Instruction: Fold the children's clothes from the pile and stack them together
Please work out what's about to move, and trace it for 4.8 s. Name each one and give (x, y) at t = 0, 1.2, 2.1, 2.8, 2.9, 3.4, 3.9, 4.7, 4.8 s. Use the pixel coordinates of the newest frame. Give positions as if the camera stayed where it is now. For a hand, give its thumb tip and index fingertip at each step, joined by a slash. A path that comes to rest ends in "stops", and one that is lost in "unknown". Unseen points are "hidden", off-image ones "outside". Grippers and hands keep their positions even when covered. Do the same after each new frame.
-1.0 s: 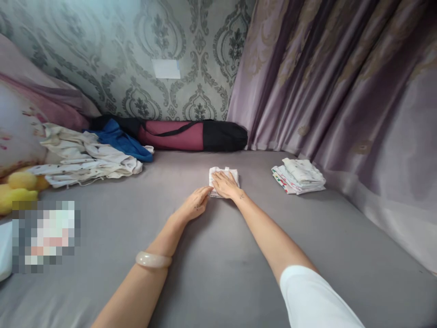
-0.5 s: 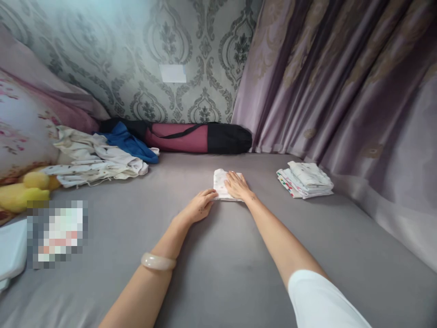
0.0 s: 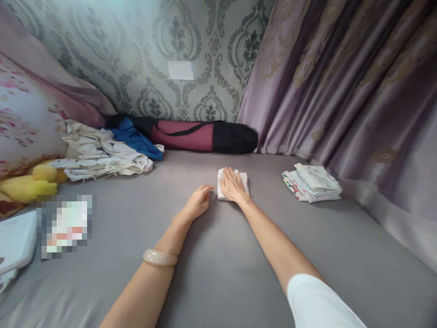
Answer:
folded white patterned child's garment: (233, 185) (231, 186) (249, 194) (336, 237) (339, 237) (358, 233) (360, 235) (368, 238) (368, 238)
left hand: (208, 193)/(215, 190) (209, 195)/(213, 195) (210, 198)/(212, 196) (210, 200)/(212, 198) stops
right hand: (222, 177)/(224, 168) (238, 186)/(241, 189) (254, 195)/(254, 189) (354, 245)/(345, 228) (359, 246)/(350, 229) (376, 242)/(370, 227) (363, 230)/(369, 218) (358, 255)/(337, 224) (353, 253)/(335, 225)

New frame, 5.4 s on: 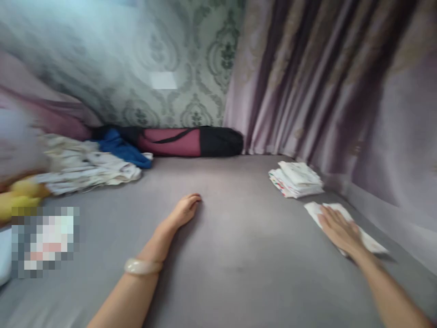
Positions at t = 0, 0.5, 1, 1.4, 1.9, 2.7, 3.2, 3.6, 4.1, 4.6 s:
blue Pepsi T-shirt: (124, 149) (124, 149) (124, 149) (121, 146) (124, 144) (172, 190) (192, 216) (204, 222) (224, 222) (221, 226)
left hand: (196, 202)/(202, 202) (192, 199)/(200, 201) (148, 180)/(154, 175) (149, 171)/(151, 170) (157, 152)/(158, 143) (218, 218)/(222, 220) (252, 289)/(252, 285) (260, 318)/(264, 308) (208, 215)/(214, 214) (177, 202)/(173, 208)
right hand: (320, 217)/(318, 206) (252, 204)/(247, 196) (211, 205)/(209, 197) (210, 206)/(210, 197) (210, 205)/(209, 197) (215, 204)/(211, 195) (215, 199)/(211, 194) (208, 208)/(206, 202) (236, 186)/(235, 186) (248, 189)/(245, 186)

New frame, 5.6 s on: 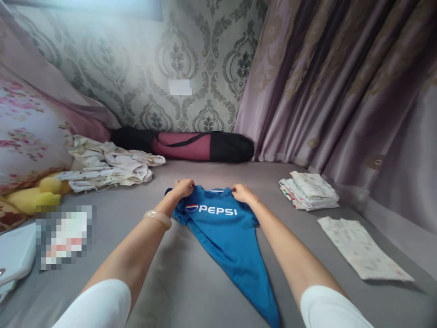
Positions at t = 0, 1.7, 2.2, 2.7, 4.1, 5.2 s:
blue Pepsi T-shirt: (225, 237) (216, 173) (226, 164) (233, 175) (231, 175) (236, 160)
right hand: (233, 193)/(231, 193) (277, 135)/(274, 136) (262, 130)/(263, 128) (263, 136)/(261, 135) (268, 128)/(264, 128) (328, 87)/(307, 79)

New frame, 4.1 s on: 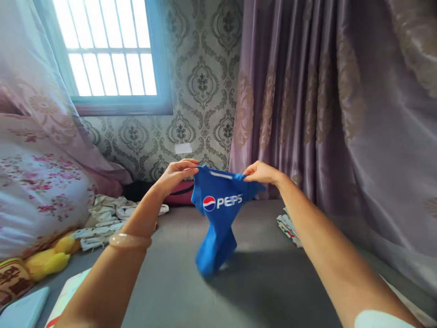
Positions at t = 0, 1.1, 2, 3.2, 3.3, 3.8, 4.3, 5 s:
blue Pepsi T-shirt: (220, 217) (221, 201) (221, 303) (220, 284) (220, 284) (219, 288) (216, 280) (220, 281)
left hand: (198, 172)/(196, 171) (170, 162)/(175, 158) (165, 204)/(170, 196) (192, 217)/(192, 218) (193, 217)/(193, 218) (195, 220)/(193, 222) (176, 233)/(173, 235) (180, 223)/(175, 223)
right hand: (240, 181)/(239, 179) (265, 157)/(255, 152) (259, 198)/(255, 196) (237, 217)/(239, 219) (237, 217)/(239, 219) (237, 218)/(237, 221) (251, 227)/(255, 232) (256, 222)/(256, 221)

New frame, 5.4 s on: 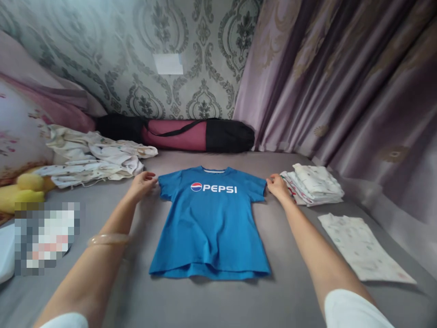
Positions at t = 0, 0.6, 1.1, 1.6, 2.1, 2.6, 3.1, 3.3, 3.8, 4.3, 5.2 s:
left hand: (161, 178)/(157, 177) (163, 265)/(161, 236) (160, 255)/(160, 239) (153, 249)/(147, 258) (151, 266)/(146, 255) (146, 273)/(145, 261) (142, 277)/(145, 266) (156, 254)/(153, 251) (207, 227)/(203, 210) (189, 251)/(188, 229) (166, 196)/(161, 199)
right hand: (268, 180)/(270, 177) (264, 268)/(261, 253) (266, 261)/(257, 253) (276, 261)/(264, 244) (274, 275)/(256, 271) (279, 282)/(266, 290) (286, 291)/(272, 298) (269, 282)/(267, 287) (228, 223)/(230, 207) (249, 284)/(237, 255) (173, 222)/(170, 211)

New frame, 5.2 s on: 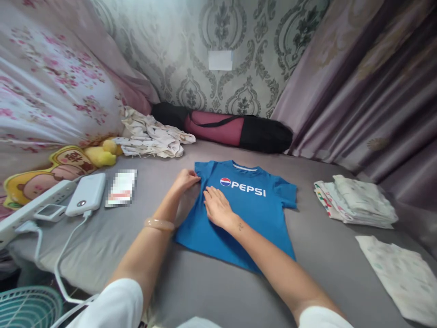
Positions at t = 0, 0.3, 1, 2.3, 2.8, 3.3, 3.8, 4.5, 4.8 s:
blue Pepsi T-shirt: (238, 212) (237, 211) (239, 214) (239, 214) (242, 215) (247, 216) (242, 213) stops
left hand: (201, 179)/(197, 180) (201, 173)/(199, 170) (224, 168)/(229, 169) (234, 171)/(230, 165) (234, 172)/(229, 165) (234, 171)/(229, 168) (213, 184)/(206, 182) (202, 223)/(188, 229) (198, 220)/(183, 219)
right hand: (206, 202)/(203, 193) (196, 205)/(202, 190) (244, 181)/(244, 177) (251, 182)/(254, 175) (303, 197)/(297, 198) (285, 235)/(293, 251) (287, 258)/(303, 272) (289, 268)/(277, 250) (290, 268)/(284, 265)

